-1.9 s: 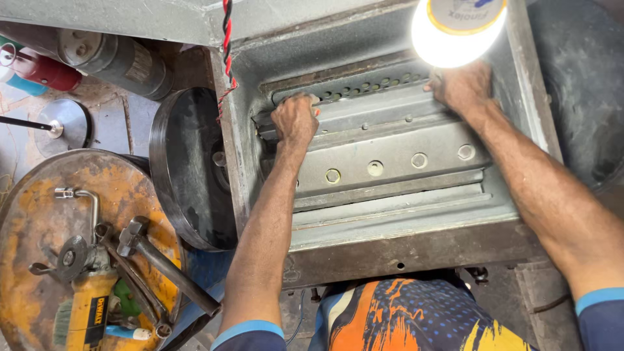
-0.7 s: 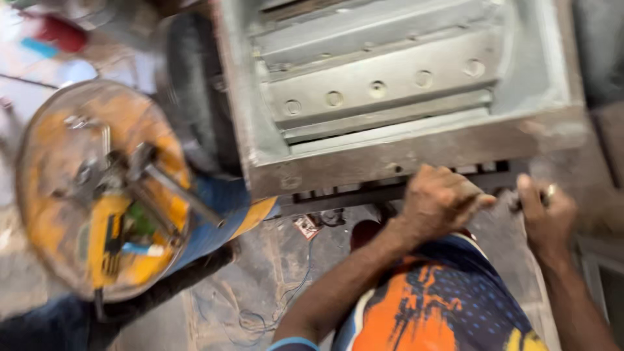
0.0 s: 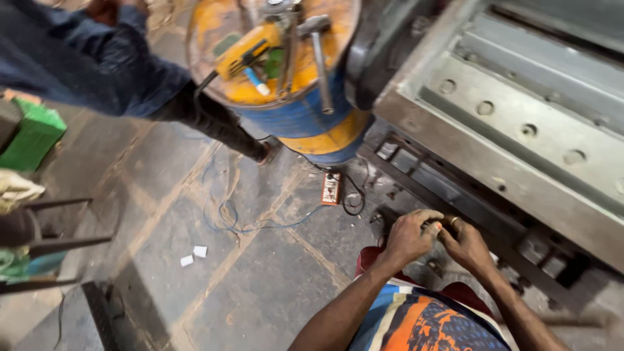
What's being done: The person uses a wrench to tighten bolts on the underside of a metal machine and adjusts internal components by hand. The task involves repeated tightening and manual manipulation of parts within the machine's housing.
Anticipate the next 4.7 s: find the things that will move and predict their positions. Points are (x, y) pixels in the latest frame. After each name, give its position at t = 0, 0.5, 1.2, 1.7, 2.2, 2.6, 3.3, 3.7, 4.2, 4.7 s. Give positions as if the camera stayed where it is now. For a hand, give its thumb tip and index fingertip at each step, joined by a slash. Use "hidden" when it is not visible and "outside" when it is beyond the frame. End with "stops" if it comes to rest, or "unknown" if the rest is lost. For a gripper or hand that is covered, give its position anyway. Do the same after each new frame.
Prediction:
long offset ring wrench: (441, 226) (404, 214) (522, 261) (507, 241) (505, 248) (491, 265) (387, 205) (380, 195) (382, 194) (385, 194)
left hand: (439, 224)/(440, 214) (391, 212)/(393, 205) (505, 257)/(511, 243) (509, 253)/(505, 228) (504, 243)/(504, 237) (478, 255)/(481, 246) (358, 181)/(360, 172) (358, 169)/(354, 163) (358, 166)/(359, 164) (395, 199)/(395, 197)
right hand: (440, 226)/(439, 218) (414, 225)/(415, 219) (524, 276)/(526, 267) (508, 248)/(501, 236) (504, 258)/(510, 257) (489, 274)/(490, 269) (413, 228)/(412, 221) (403, 217)/(404, 218) (399, 214)/(405, 215) (401, 213)/(409, 229)

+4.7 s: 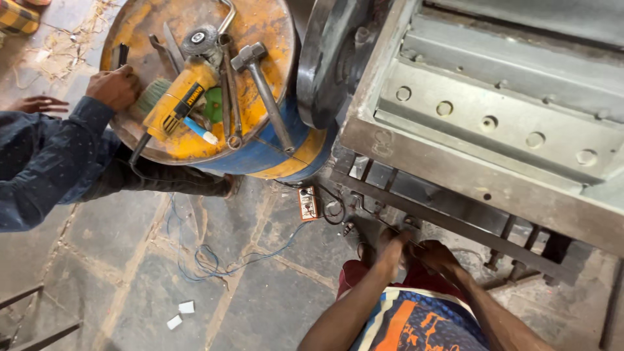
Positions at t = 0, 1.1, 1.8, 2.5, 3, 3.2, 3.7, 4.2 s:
long offset ring wrench: (392, 228) (402, 242) (388, 232) (393, 241) (411, 240) (409, 236) (410, 239) (440, 231)
left hand: (405, 234)/(405, 232) (415, 235)/(406, 234) (419, 248)/(411, 229) (399, 235)/(406, 245) (416, 227)/(419, 230) (413, 222)/(416, 229) (414, 222)/(414, 231) (450, 222)/(448, 226)
right hand: (411, 245)/(421, 259) (417, 252)/(423, 264) (420, 258)/(423, 267) (409, 274)/(410, 279) (432, 266)/(437, 275) (428, 265)/(432, 270) (435, 266)/(438, 268) (469, 256)/(483, 253)

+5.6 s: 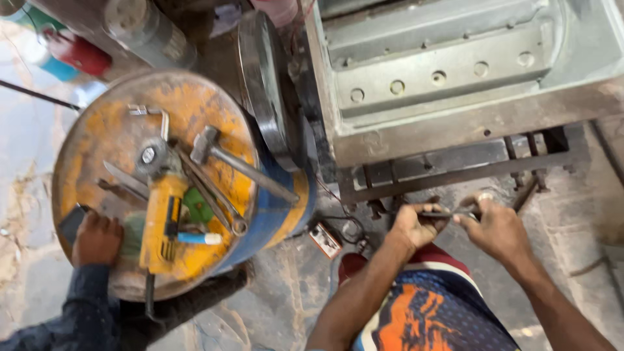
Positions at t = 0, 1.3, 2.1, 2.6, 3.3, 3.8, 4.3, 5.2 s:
long offset ring wrench: (429, 214) (442, 195) (433, 195) (428, 195) (417, 195) (418, 213) (371, 202) (437, 227)
left hand: (429, 208)/(434, 204) (496, 178)/(490, 190) (504, 167)/(503, 163) (483, 182)/(488, 187) (473, 188)/(477, 202) (473, 201)/(469, 198) (444, 178)/(443, 181) (389, 188)/(394, 185)
right hand: (458, 218)/(468, 209) (520, 171)/(511, 197) (519, 169)/(514, 179) (501, 192)/(496, 200) (496, 193)/(493, 217) (496, 195)/(493, 216) (472, 167)/(462, 176) (439, 228)/(443, 221)

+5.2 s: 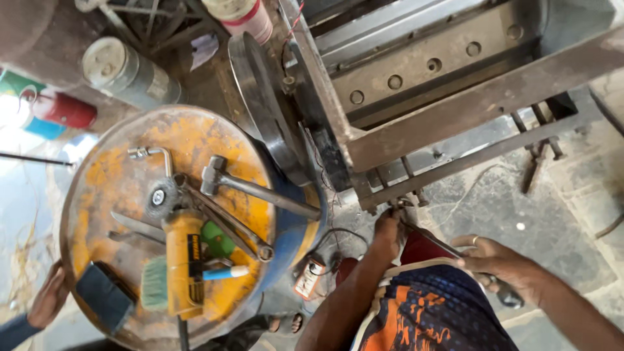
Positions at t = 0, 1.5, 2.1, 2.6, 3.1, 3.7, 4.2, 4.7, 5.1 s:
long offset ring wrench: (453, 252) (422, 215) (424, 236) (359, 250) (399, 229) (402, 228) (402, 239) (410, 230) (423, 231)
left hand: (400, 210)/(405, 206) (381, 206)/(380, 201) (367, 215)/(368, 211) (361, 220)/(364, 214) (366, 211)/(368, 204) (376, 207)/(384, 209) (365, 212)/(377, 211) (377, 230)/(369, 219) (383, 226)/(377, 222)
right hand: (455, 259)/(459, 247) (453, 225)/(452, 223) (450, 247)/(443, 245) (344, 267)/(348, 272) (405, 235)/(409, 226) (410, 235)/(412, 233) (415, 246)/(418, 243) (430, 235)/(428, 233) (448, 237)/(447, 233)

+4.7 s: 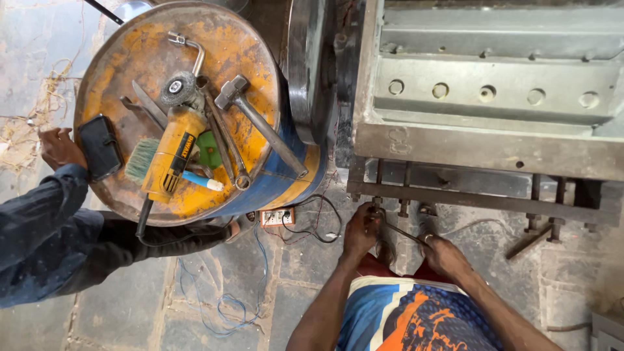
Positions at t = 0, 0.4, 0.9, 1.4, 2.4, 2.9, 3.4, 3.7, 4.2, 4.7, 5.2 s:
long offset ring wrench: (406, 234) (418, 240) (427, 245) (422, 247) (429, 238) (438, 227) (425, 225) (439, 224) (442, 234) (449, 255) (447, 254)
left hand: (375, 222)/(371, 209) (382, 221)/(378, 215) (379, 222)/(380, 217) (378, 227)/(376, 209) (415, 221)/(426, 225) (466, 248)/(470, 232) (453, 231)/(449, 230) (463, 236)/(462, 232) (473, 243)/(468, 243) (398, 235)/(389, 214) (387, 228)/(395, 223)
right hand: (423, 246)/(421, 244) (440, 254)/(440, 250) (456, 263)/(467, 262) (444, 264)/(443, 261) (463, 261)/(468, 262) (469, 243)/(472, 244) (483, 234)/(502, 226) outside/(613, 298) (491, 252)/(488, 239) (490, 272)/(495, 272) (488, 276)/(492, 274)

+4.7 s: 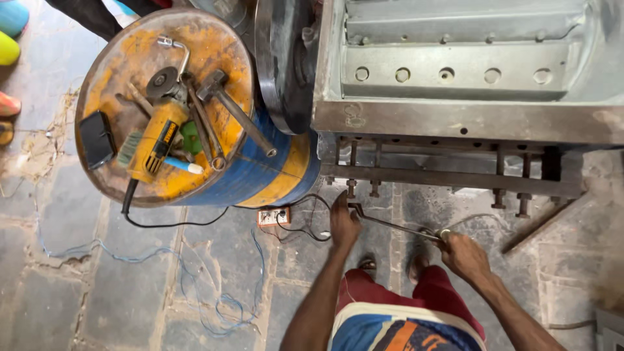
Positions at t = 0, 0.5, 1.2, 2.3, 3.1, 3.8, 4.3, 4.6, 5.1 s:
long offset ring wrench: (400, 227) (394, 223) (369, 209) (380, 217) (369, 204) (382, 217) (386, 229) (380, 228) (378, 204)
left hand: (353, 210)/(344, 190) (343, 202)/(350, 198) (328, 194)/(328, 186) (335, 186)/(333, 180) (329, 193)/(331, 181) (337, 184)/(333, 181) (330, 196)/(337, 194) (335, 202)/(336, 194) (330, 195)/(329, 191)
right hand: (438, 243)/(444, 243) (427, 240)/(434, 239) (401, 225)/(406, 218) (414, 238)/(418, 233) (394, 217)/(397, 219) (410, 244)/(414, 244) (407, 247)/(414, 243) (405, 246)/(410, 251) (411, 213)/(422, 205)

